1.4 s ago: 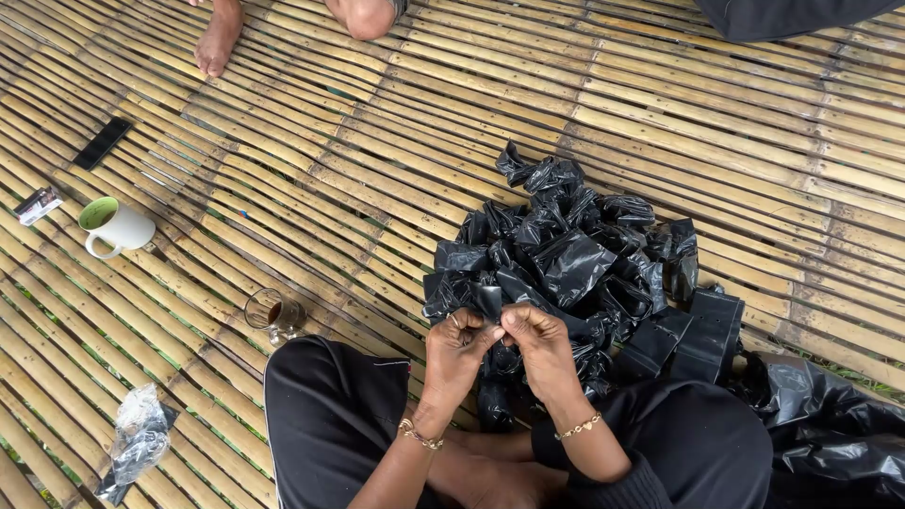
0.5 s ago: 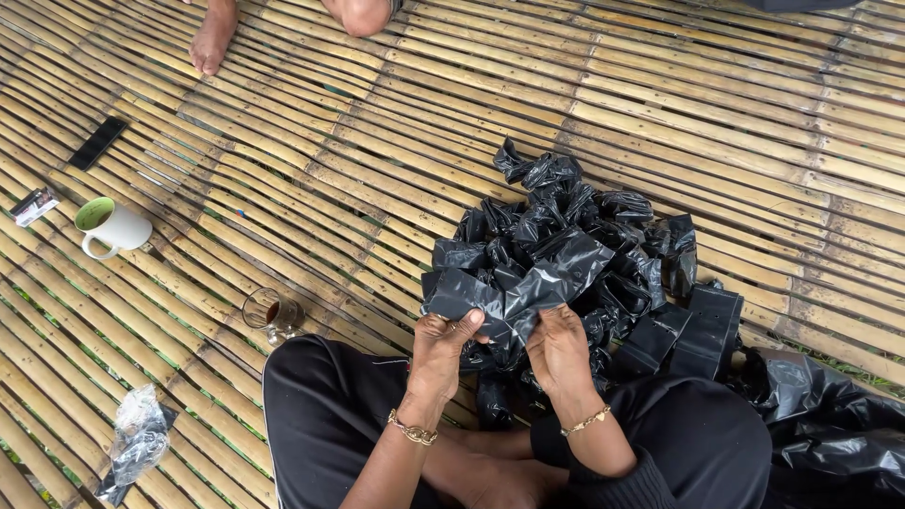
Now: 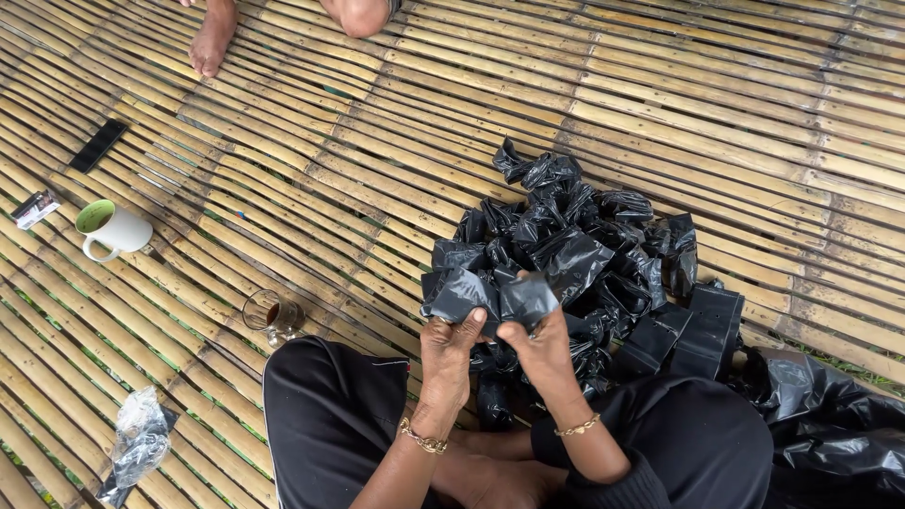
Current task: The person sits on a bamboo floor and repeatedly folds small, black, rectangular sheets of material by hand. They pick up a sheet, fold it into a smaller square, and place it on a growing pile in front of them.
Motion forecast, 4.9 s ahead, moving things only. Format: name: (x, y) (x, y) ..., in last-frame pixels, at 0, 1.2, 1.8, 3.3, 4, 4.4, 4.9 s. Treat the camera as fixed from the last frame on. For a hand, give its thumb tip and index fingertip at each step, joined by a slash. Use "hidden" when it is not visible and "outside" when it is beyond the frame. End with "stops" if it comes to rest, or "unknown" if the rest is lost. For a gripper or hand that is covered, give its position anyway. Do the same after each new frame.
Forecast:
small black plastic bag: (493, 300) (490, 321) (486, 303) (478, 321) (500, 314) (493, 308) (505, 308)
left hand: (481, 310)/(482, 307) (513, 340)/(505, 337) (477, 313)/(477, 298) (478, 332)/(478, 334) (474, 318)/(461, 296) (490, 320)/(493, 319) (483, 312)/(486, 312)
right hand: (491, 328)/(516, 281) (503, 320)/(521, 333) (523, 301)/(521, 270) (563, 292)/(579, 247) (513, 316)/(520, 321) (490, 323)/(508, 330) (504, 309)/(516, 323)

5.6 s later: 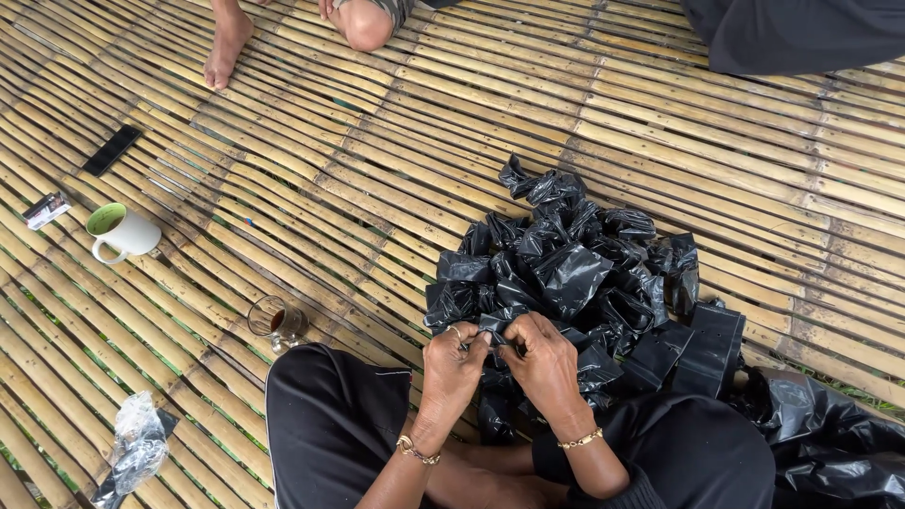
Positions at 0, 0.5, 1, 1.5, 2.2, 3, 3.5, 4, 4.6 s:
small black plastic bag: (493, 327) (500, 322) (495, 325) (488, 338) (517, 322) (495, 306) (508, 304) hidden hidden
stack of flat black plastic bags: (655, 358) (655, 358) (655, 358) (655, 358) (655, 358) (655, 358) (655, 358) (697, 307) (479, 329)
small crumpled black plastic bag: hidden hidden hidden hidden hidden hidden hidden (415, 295) (348, 319)
left hand: (486, 334)/(485, 344) (490, 330)/(496, 344) (485, 328)/(483, 336) (472, 343)/(473, 330) (493, 352)/(509, 333) (481, 352)/(491, 338) (553, 369)/(540, 332) (515, 397)/(515, 366) (427, 310)/(497, 296)
right hand: (509, 343)/(514, 343) (512, 322)/(510, 332) (511, 327)/(508, 333) (485, 349)/(494, 317) (536, 327)/(533, 312) (501, 333)/(508, 339) (671, 332)/(705, 315) (711, 312)/(727, 317) (509, 395)/(506, 364)

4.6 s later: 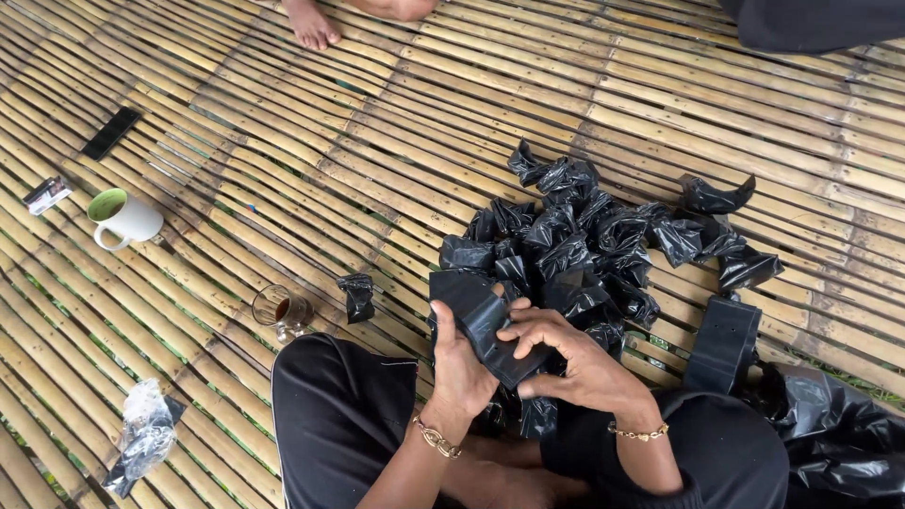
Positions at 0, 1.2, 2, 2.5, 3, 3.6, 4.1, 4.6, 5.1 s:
stack of flat black plastic bags: (488, 325) (507, 324) (475, 329) (464, 330) (467, 330) (475, 331) stops
flat black plastic bag: hidden hidden (533, 326) (542, 316) (557, 320) (537, 343) (530, 335) (529, 336) (522, 338)
left hand: (434, 303)/(505, 289) (511, 324)/(468, 301) (457, 296)/(497, 297) (475, 313)/(480, 287) (502, 329)/(484, 299) (510, 333)/(502, 308) (522, 341)/(506, 306) (516, 337)/(506, 310) (522, 339)/(506, 319)
right hand: (518, 393)/(515, 361) (507, 334)/(514, 340) (547, 303)/(546, 311) (552, 312)/(557, 322) (528, 331)/(513, 330) (545, 324)/(549, 345) (528, 328)/(542, 340) (521, 338)/(520, 299) (520, 346)/(517, 292)

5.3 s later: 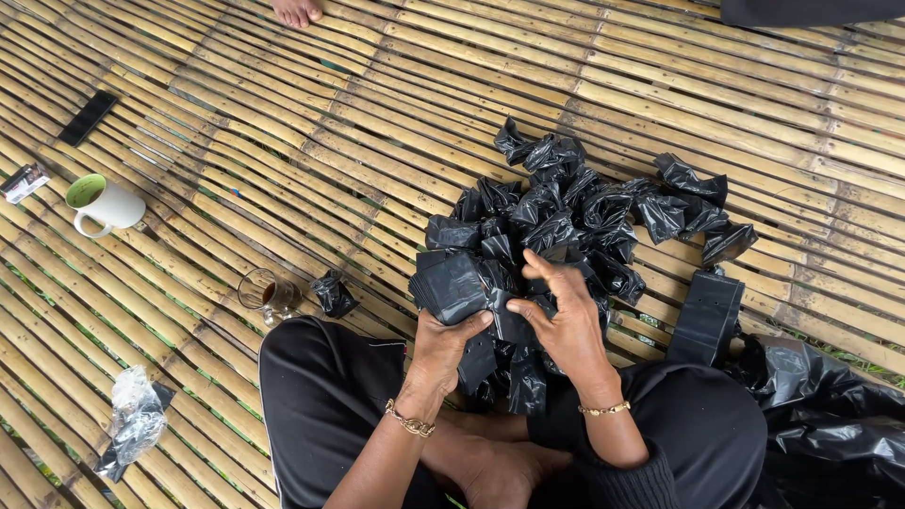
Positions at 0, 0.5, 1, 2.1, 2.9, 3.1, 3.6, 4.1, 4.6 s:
stack of flat black plastic bags: (457, 305) (454, 305) (449, 301) (477, 300) (455, 303) (436, 302) (462, 315) (470, 304) (465, 304)
flat black plastic bag: (509, 314) (504, 315) (514, 350) hidden hidden hidden hidden hidden hidden
flat black plastic bag: hidden hidden hidden hidden (510, 289) (549, 283) (483, 257) stops
left hand: (501, 310)/(483, 287) (493, 307)/(477, 285) (477, 292)/(469, 291) (506, 311)/(500, 299) (457, 282)/(464, 285) (425, 285)/(436, 287) (413, 293)/(458, 276) (470, 305)/(484, 301) (478, 303)/(466, 314)
right hand: (510, 303)/(527, 253) (500, 301)/(495, 311) (519, 287)/(509, 305) (517, 285)/(510, 305) (511, 291)/(513, 303) (564, 272)/(549, 286) (472, 320)/(482, 294) (491, 305)/(500, 313) (480, 312)/(491, 319)

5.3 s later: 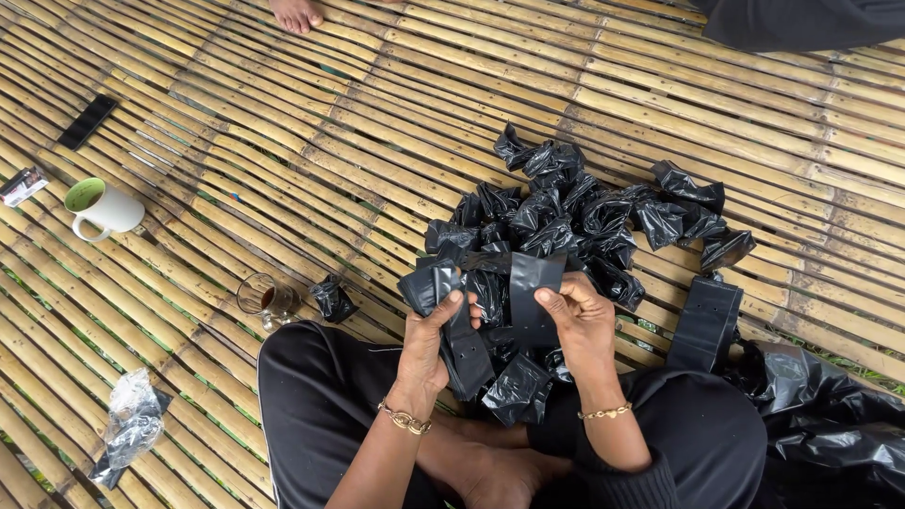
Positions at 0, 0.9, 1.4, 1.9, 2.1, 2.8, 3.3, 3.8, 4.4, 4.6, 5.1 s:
stack of flat black plastic bags: (447, 318) (453, 311) (445, 318) (458, 315) (475, 304) (450, 328) (388, 374) (403, 345) (397, 308) (403, 313) (427, 319)
flat black plastic bag: hidden (496, 306) (530, 313) (508, 296) hidden hidden hidden hidden hidden hidden hidden
flat black plastic bag: hidden hidden hidden hidden hidden hidden (493, 367) (469, 330) hidden hidden hidden
left hand: (461, 291)/(462, 288) (453, 307)/(450, 308) (410, 287)/(459, 295) (432, 303)/(444, 292) (483, 297)/(460, 274) (471, 322)/(468, 308) (398, 345)/(400, 338) (434, 347)/(430, 357) (417, 307)/(404, 286) (437, 317)/(429, 301) (452, 327)/(440, 307)
right hand: (540, 290)/(541, 294) (490, 314)/(489, 322) (548, 285)/(540, 289) (477, 323)/(470, 320) (494, 313)/(497, 309) (462, 356)/(475, 360) (507, 362)/(509, 350) (458, 355)/(460, 358) (497, 320)/(496, 325) (487, 324)/(496, 325) (460, 337)/(468, 345)

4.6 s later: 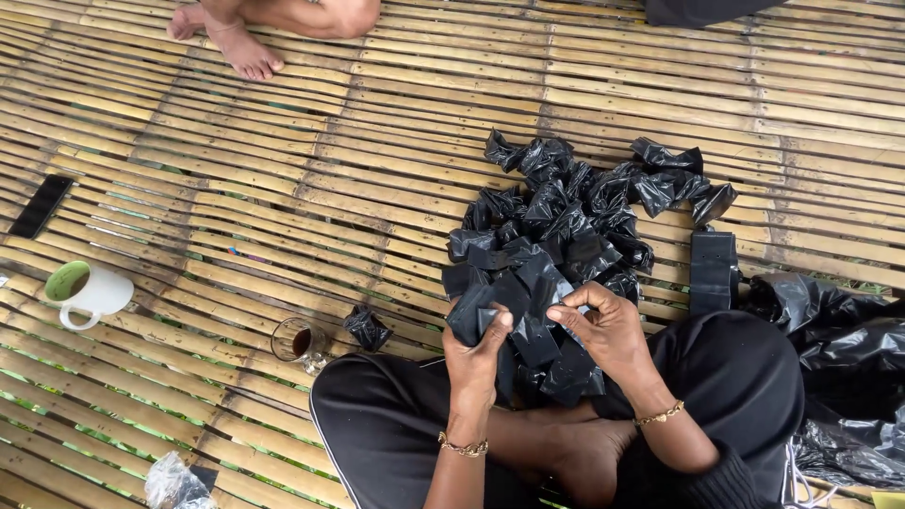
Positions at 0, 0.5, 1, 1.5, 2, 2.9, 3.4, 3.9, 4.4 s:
stack of flat black plastic bags: (474, 317) (488, 319) (471, 317) (418, 321) (467, 317) (483, 322) (512, 332) (477, 318) (564, 354)
flat black plastic bag: hidden (527, 310) (512, 331) (448, 297) (428, 346) stops
flat black plastic bag: hidden hidden hidden hidden (547, 305) (532, 320) (541, 323) (515, 329) (570, 309)
left hand: (507, 312)/(494, 300) (513, 321)/(499, 305) (479, 324)/(473, 304) (439, 317)/(424, 303) (499, 314)/(482, 290) (512, 320)/(493, 306) (558, 342)/(537, 323) (487, 321)/(479, 308) (567, 363)/(581, 348)
right hand: (554, 308)/(561, 308) (531, 326)/(540, 332) (512, 340)/(517, 321) (537, 311)/(543, 275) (552, 308)/(551, 312) (550, 314)/(554, 319) (538, 328)/(555, 339) (536, 329)/(538, 339) (580, 305)/(570, 287)

